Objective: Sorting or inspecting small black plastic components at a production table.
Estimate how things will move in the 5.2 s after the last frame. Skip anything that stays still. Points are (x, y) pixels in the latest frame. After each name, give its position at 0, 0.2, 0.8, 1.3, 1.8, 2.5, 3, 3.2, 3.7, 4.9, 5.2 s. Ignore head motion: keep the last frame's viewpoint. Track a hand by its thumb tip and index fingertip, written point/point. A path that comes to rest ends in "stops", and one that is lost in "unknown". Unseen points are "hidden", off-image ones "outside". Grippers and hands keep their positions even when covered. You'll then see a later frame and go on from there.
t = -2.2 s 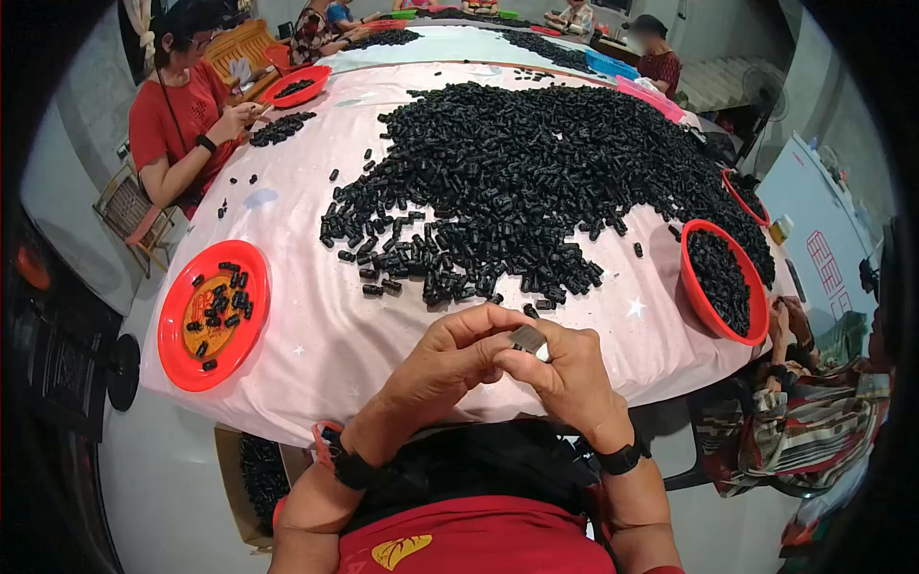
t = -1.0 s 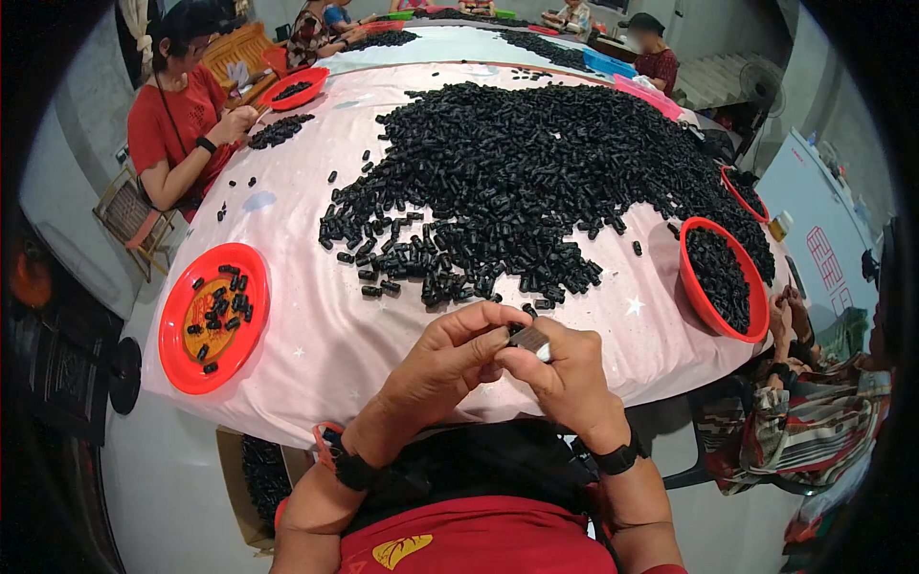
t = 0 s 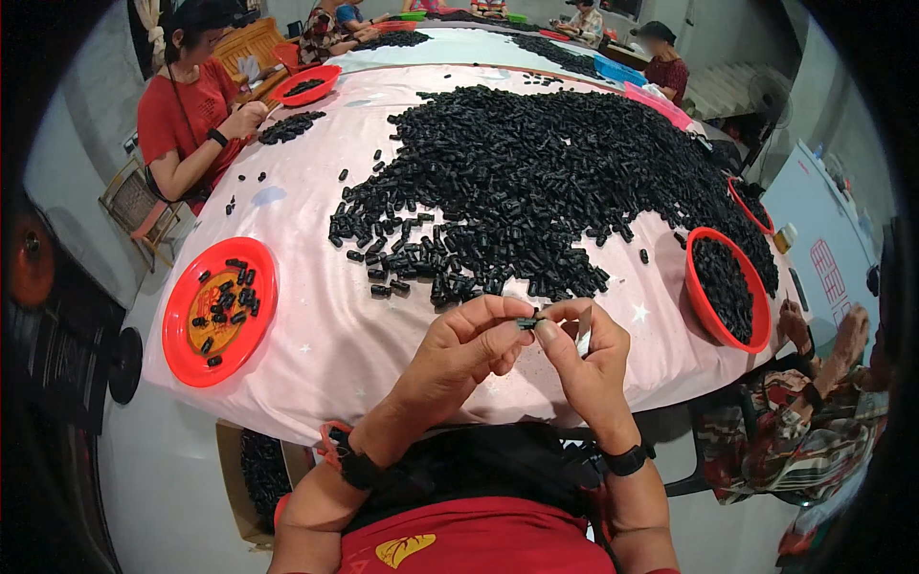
small metal blade with white wrapped grip: (584, 331) (565, 344) (548, 335) (542, 339) (536, 342) (535, 341) (536, 344) (537, 345) (530, 345) (578, 330) (554, 341)
small black plastic component: (527, 323) (520, 325) (520, 333) (525, 343) (522, 340) (521, 344) (520, 345) (520, 342) stops
right hand: (543, 326)/(546, 317) (525, 345)/(530, 337) (512, 351)/(542, 345) (506, 359)/(539, 350) (498, 362)/(534, 349) (501, 361)/(530, 351) (500, 364)/(531, 349) (500, 366)/(528, 348) (497, 361)/(525, 349) (538, 327)/(535, 330) (517, 355)/(538, 349)

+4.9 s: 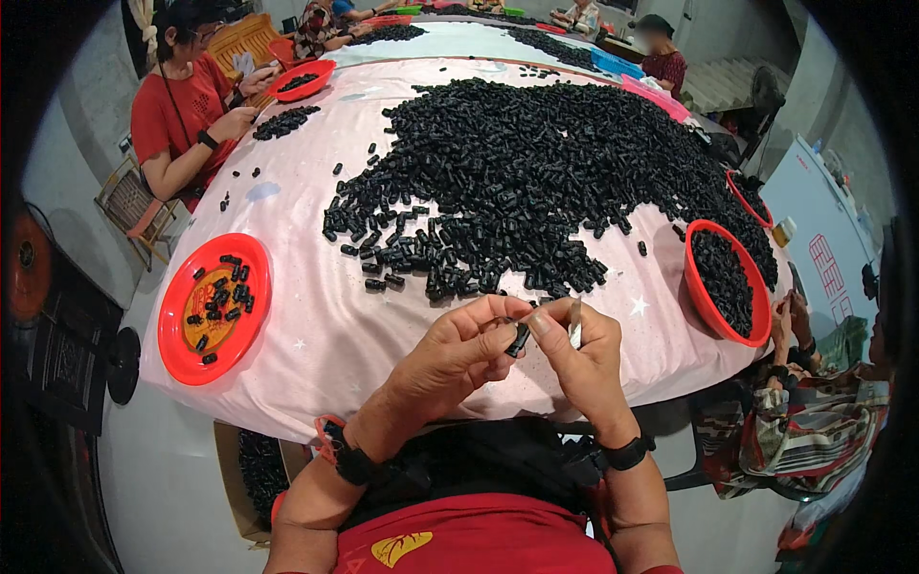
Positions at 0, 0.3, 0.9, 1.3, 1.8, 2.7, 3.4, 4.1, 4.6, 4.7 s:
small metal blade with white wrapped grip: (576, 324) (551, 335) (536, 337) (537, 336) (556, 345) (550, 330) (541, 330) stops
right hand: (534, 321)/(532, 324) (514, 350)/(535, 344) (498, 359)/(526, 347) (500, 357)/(526, 342) (524, 348)/(530, 314) (512, 345)/(538, 333) (505, 351)/(537, 343) (504, 354)/(532, 346) stops

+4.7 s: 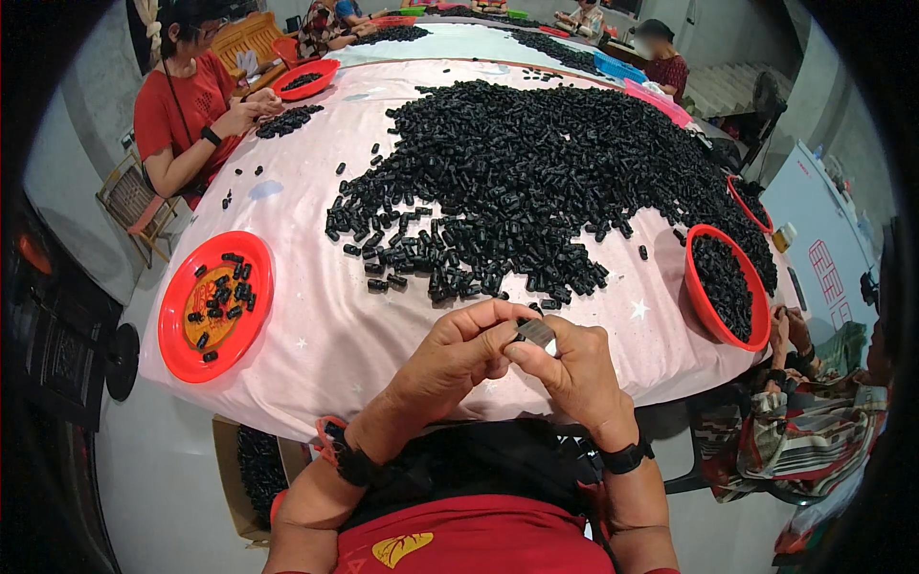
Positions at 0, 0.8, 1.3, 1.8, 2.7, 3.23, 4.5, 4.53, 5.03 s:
small metal blade with white wrapped grip: (540, 334) (536, 337) (583, 335) (586, 336) (580, 343) (597, 333) (606, 310) (604, 309) (573, 312)
small black plastic component: (520, 331) (521, 326) (517, 331) (527, 346) (520, 344) (258, 242) hidden hidden hidden
left hand: (511, 327)/(533, 319) (512, 326)/(535, 320) (511, 320)/(534, 309) (520, 327)/(537, 315) (518, 331)/(537, 316) (245, 242)/(254, 239) (506, 315)/(511, 299) (505, 316)/(510, 300) (507, 317)/(521, 311)
right hand: (507, 352)/(529, 346) (502, 355)/(530, 346) (532, 338)/(547, 330) (534, 334)/(539, 317) (531, 342)/(534, 331) (559, 317)/(563, 323) (572, 301)/(573, 308) (572, 301)/(572, 308) (543, 313)/(542, 314)

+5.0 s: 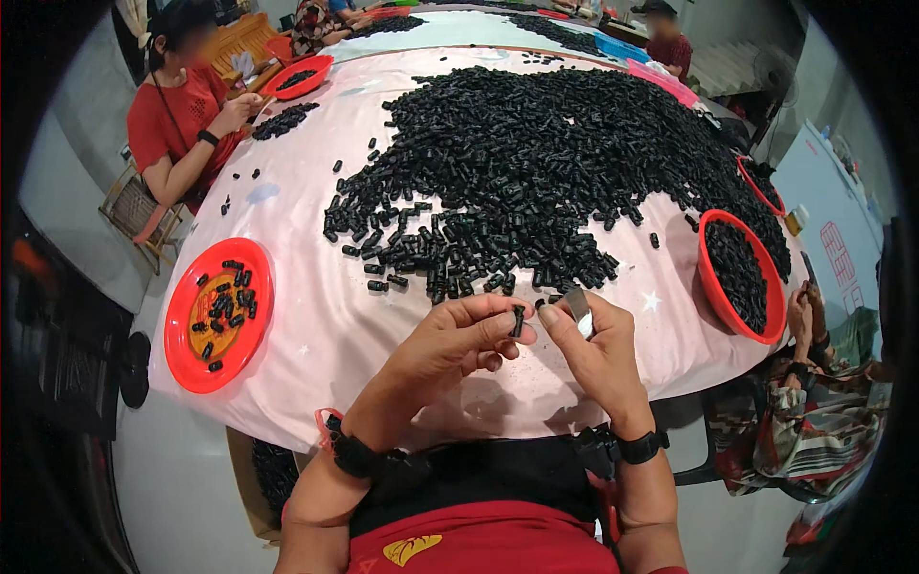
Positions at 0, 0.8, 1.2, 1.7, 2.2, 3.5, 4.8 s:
small metal blade with white wrapped grip: (580, 310) (546, 339) (575, 334) (588, 328) (592, 323) (551, 335) (573, 342)
small black plastic component: (517, 321) (520, 346) (523, 333) (531, 329) (526, 332) (527, 342) (522, 338)
left hand: (510, 318)/(526, 310) (514, 332)/(536, 318) (509, 327)/(524, 316) (511, 328)/(526, 323) (513, 330)/(533, 320) (513, 337)/(533, 318) (507, 331)/(525, 319)
right hand: (549, 312)/(547, 313) (512, 364)/(532, 343) (536, 339)/(541, 327) (538, 333)/(544, 318) (547, 326)/(551, 318) (510, 360)/(554, 349) (537, 344)/(539, 315)

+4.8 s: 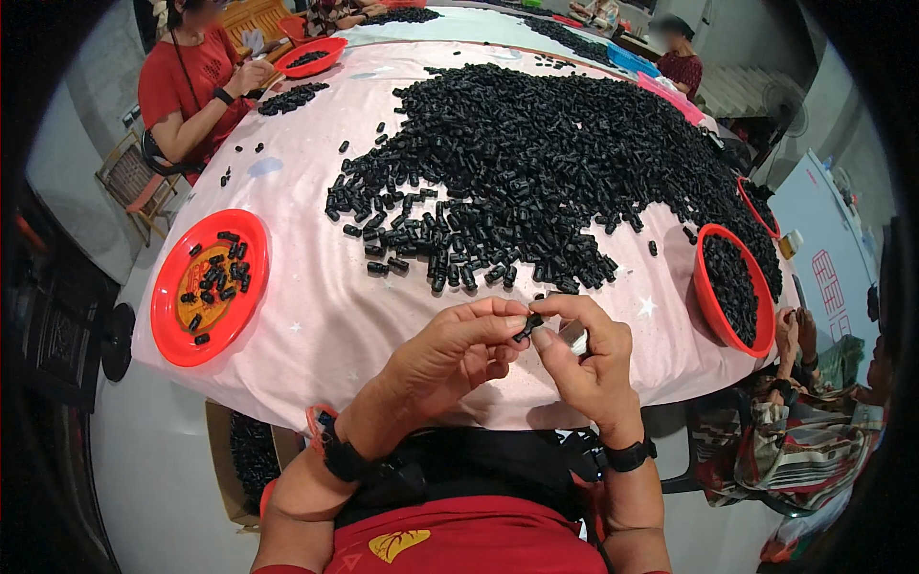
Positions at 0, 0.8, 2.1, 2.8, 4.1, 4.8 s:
small metal blade with white wrapped grip: (574, 336) (558, 327) (549, 331) (545, 332) (546, 333) (537, 335)
left hand: (510, 321)/(527, 311) (512, 315)/(532, 308) (518, 327)/(537, 321) stops
right hand: (538, 336)/(542, 307) (516, 340)/(544, 331) (508, 355)/(547, 341) (505, 358)/(542, 340) stops

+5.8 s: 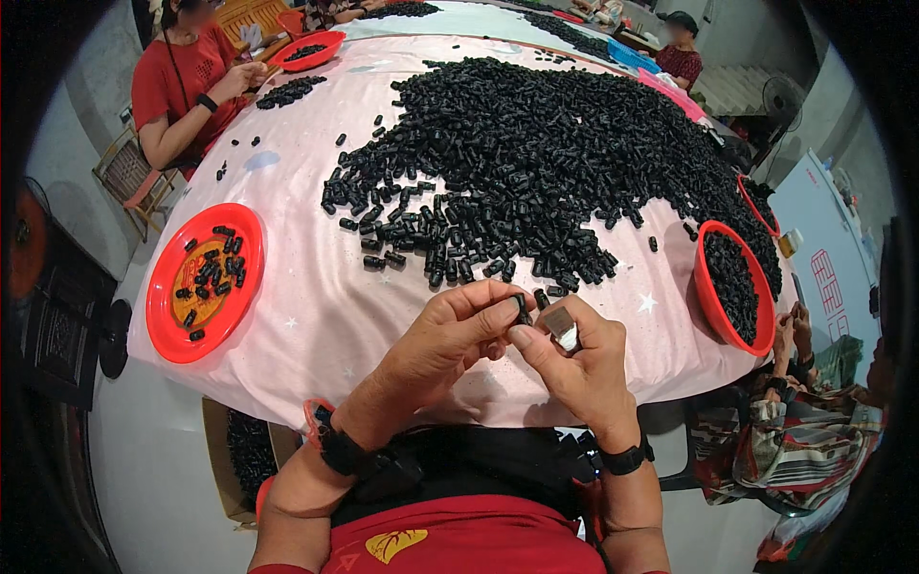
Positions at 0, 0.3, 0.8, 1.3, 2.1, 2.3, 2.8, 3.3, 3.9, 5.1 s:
small metal blade with white wrapped grip: (561, 327) (554, 321) (547, 320) (544, 322) (537, 329) (545, 325) (543, 327) (577, 322) (587, 314) (541, 331)
small black plastic component: (521, 311) (529, 320) (531, 329) (530, 331) (525, 320) (529, 333) stops
left hand: (512, 309)/(530, 301) (518, 316)/(538, 309) (520, 321)/(537, 307) (520, 325)/(536, 311) (518, 325)/(535, 313) (520, 325)/(536, 313) (518, 324)/(534, 312) (519, 316)/(533, 304) (521, 318)/(534, 311) (519, 327)/(534, 313)
right hand: (520, 333)/(539, 327) (511, 342)/(544, 331) (506, 346)/(539, 332) (506, 347)/(542, 332) (503, 348)/(539, 335) (507, 348)/(540, 334) (505, 348)/(536, 333) (533, 321)/(544, 308) (543, 312)/(544, 314) (501, 350)/(540, 336)

